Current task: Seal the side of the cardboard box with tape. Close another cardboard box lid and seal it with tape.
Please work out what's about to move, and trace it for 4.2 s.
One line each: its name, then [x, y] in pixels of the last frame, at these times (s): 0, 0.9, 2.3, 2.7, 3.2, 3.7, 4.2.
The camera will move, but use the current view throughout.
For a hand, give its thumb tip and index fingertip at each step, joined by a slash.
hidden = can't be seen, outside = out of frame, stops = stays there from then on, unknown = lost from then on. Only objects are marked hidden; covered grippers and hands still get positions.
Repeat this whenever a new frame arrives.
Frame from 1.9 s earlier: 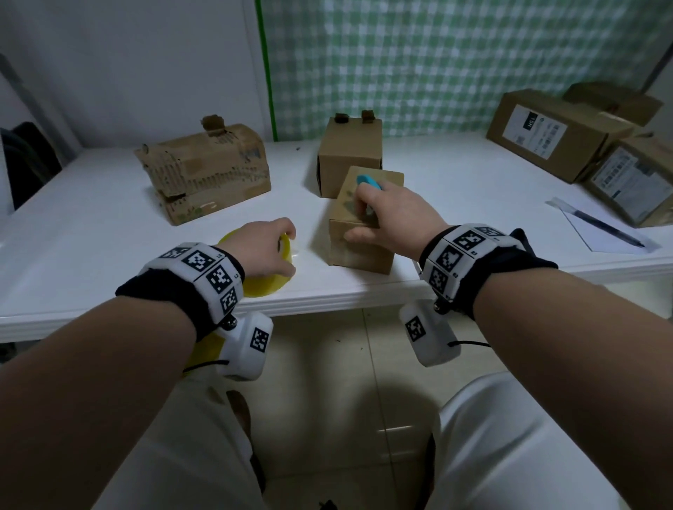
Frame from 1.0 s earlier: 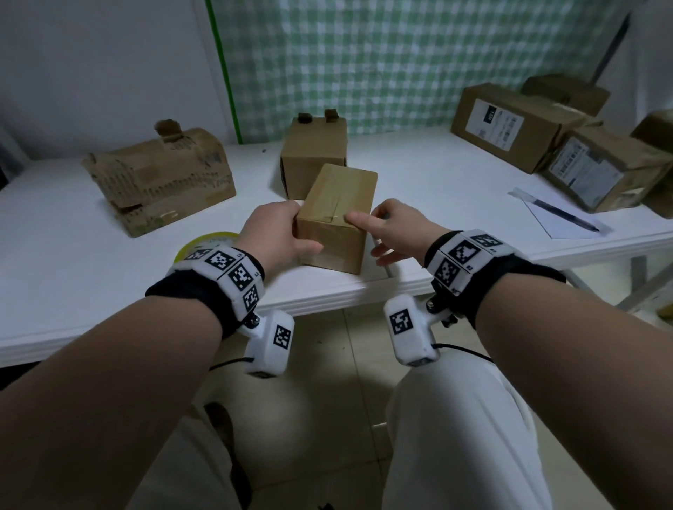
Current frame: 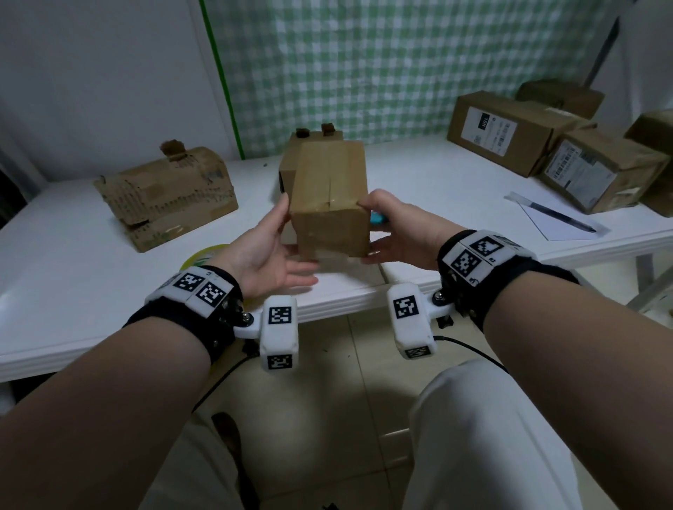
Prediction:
small taped cardboard box: [329, 200] [405, 215] [408, 146] stops
cardboard box with lid tabs: [293, 154] [293, 154] [348, 172] [381, 217] [355, 218] [347, 215] [343, 221]
small blue cutter: [376, 218] [437, 173] [406, 163] [413, 187] [422, 221] [407, 202] [410, 195]
left hand: [294, 196]/[316, 214] [374, 185]/[387, 208] [367, 187]/[331, 164] [364, 244]/[377, 200] [336, 227]/[341, 198] [327, 221]/[330, 202] [337, 216]/[323, 197]
right hand: [356, 206]/[346, 221] [378, 213]/[411, 188] [389, 161]/[384, 154] [436, 176]/[427, 195] [416, 208]/[411, 200] [395, 194]/[403, 181] [384, 198]/[393, 178]

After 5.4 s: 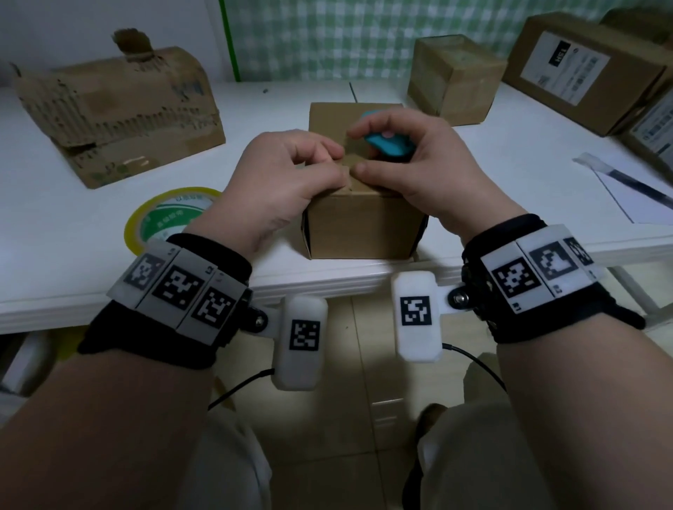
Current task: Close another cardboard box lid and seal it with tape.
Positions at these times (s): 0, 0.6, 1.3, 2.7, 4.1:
small blue cutter: [389, 143] [393, 145] [372, 151] [358, 151] [375, 145]
left hand: [347, 176]/[339, 184] [347, 176]/[344, 184] [327, 170]/[333, 167] [327, 186]/[333, 162] [328, 181]/[342, 176]
right hand: [352, 168]/[350, 134] [351, 170]/[349, 134] [324, 160]/[339, 170] [330, 184]/[352, 178] [342, 168]/[347, 170]

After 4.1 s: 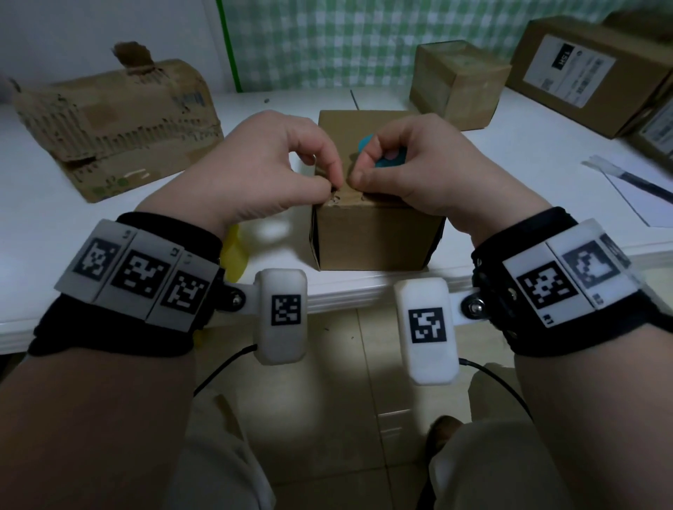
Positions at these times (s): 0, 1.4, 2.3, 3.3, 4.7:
cardboard box with lid tabs: [375, 196] [375, 194] [391, 197] [393, 187] [385, 173]
small blue cutter: [381, 152] [383, 151] [432, 155] [469, 159] hidden
left hand: [334, 191]/[348, 185] [335, 191]/[347, 186] [378, 218]/[378, 166] [367, 211]/[389, 174] [429, 231]/[440, 151]
right hand: [348, 177]/[353, 179] [354, 179]/[353, 173] [382, 192]/[387, 160] [414, 183]/[430, 183] [423, 179]/[434, 171]

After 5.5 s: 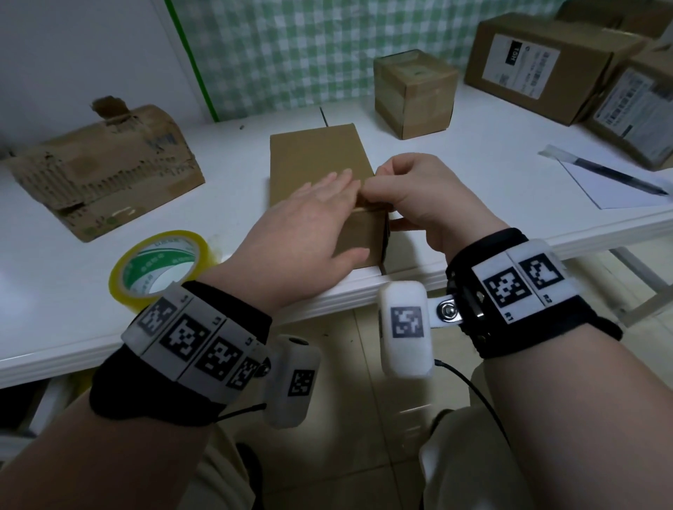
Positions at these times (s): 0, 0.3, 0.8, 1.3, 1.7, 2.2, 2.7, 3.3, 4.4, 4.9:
cardboard box with lid tabs: [326, 193] [325, 194] [330, 202] [332, 201] [333, 201] [332, 201] [327, 203] [329, 208] [322, 207] [321, 199]
small blue cutter: hidden hidden [410, 200] [399, 188] [402, 186] [398, 185] stops
left hand: [372, 243]/[364, 164] [372, 246]/[364, 169] [363, 195]/[367, 186] [348, 192]/[338, 213] [358, 190]/[331, 210] [369, 195]/[347, 197] [350, 182]/[341, 187] [366, 188]/[368, 183] [347, 182]/[354, 188] [343, 194]/[327, 213]
right hand: [358, 193]/[382, 185] [361, 182]/[372, 181] [375, 194]/[375, 184] [375, 203]/[377, 191] [375, 203]/[378, 192] [375, 202]/[374, 190] [373, 200]/[374, 192] [371, 203]/[376, 194] stops

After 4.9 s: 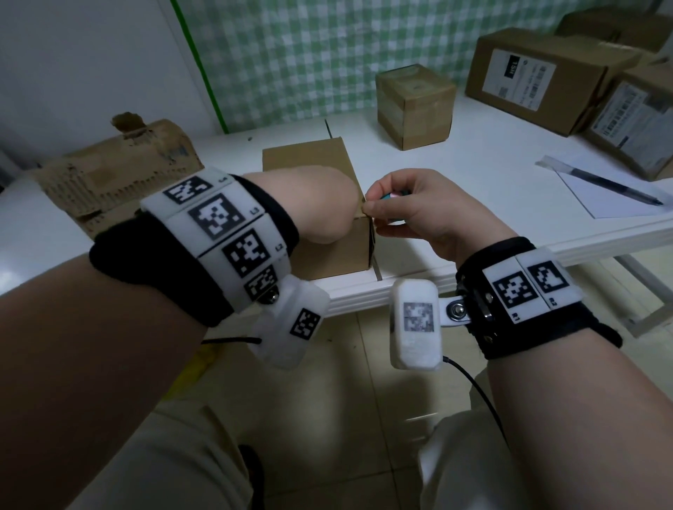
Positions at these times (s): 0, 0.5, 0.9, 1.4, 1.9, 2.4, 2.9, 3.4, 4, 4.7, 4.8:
cardboard box with lid tabs: [319, 208] [319, 212] [319, 212] [317, 213] [316, 215] [313, 215] [311, 214] [307, 215] [304, 212] stops
small blue cutter: [387, 197] [386, 197] [384, 197] [388, 203] [387, 209] [388, 219] [379, 218] [377, 217] [371, 217] [379, 229] [380, 230]
left hand: [339, 204]/[324, 221] [353, 206]/[336, 211] [352, 201]/[334, 206] [354, 193]/[342, 203] [354, 206]/[330, 212] [352, 203]/[340, 204] [336, 199]/[334, 203] [329, 199]/[323, 202] [338, 193]/[331, 194] [322, 185]/[323, 166] [314, 183]/[322, 166]
right hand: [362, 210]/[368, 205] [362, 211]/[366, 204] [362, 211]/[365, 203] [362, 210]/[364, 203] [359, 210]/[362, 206] [357, 209]/[360, 205] [347, 203]/[359, 205] [348, 201]/[356, 205] [342, 196]/[360, 201] [335, 194]/[358, 206] [333, 195]/[359, 207]

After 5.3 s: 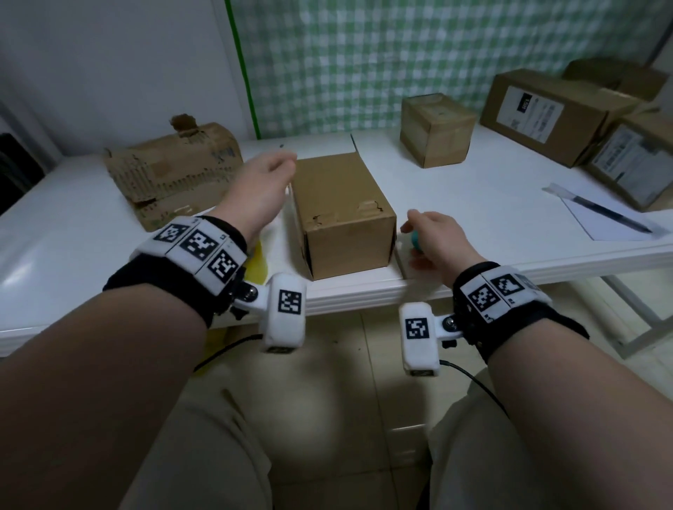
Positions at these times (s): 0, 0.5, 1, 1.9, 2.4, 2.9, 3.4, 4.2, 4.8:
yellow tape roll: [254, 265] [235, 269] [258, 151] [404, 206] [437, 273] [420, 275] [409, 272] [404, 274] [401, 274]
small blue cutter: [415, 241] [414, 234] [431, 240] stops
left hand: [291, 163]/[304, 160] [261, 264]/[247, 216] [262, 145]/[224, 72] [356, 140]/[355, 143] [384, 150]/[379, 153] [376, 179]/[363, 179] [371, 181]/[358, 188] [353, 181]/[371, 170] [361, 243]/[388, 183]
right hand: [410, 213]/[400, 228] [409, 205]/[407, 207] [300, 150]/[298, 166] [384, 172]/[390, 195] [407, 201]/[421, 235] [403, 222]/[417, 234] [393, 218]/[405, 230] [388, 218]/[402, 232] [376, 231]/[368, 254]

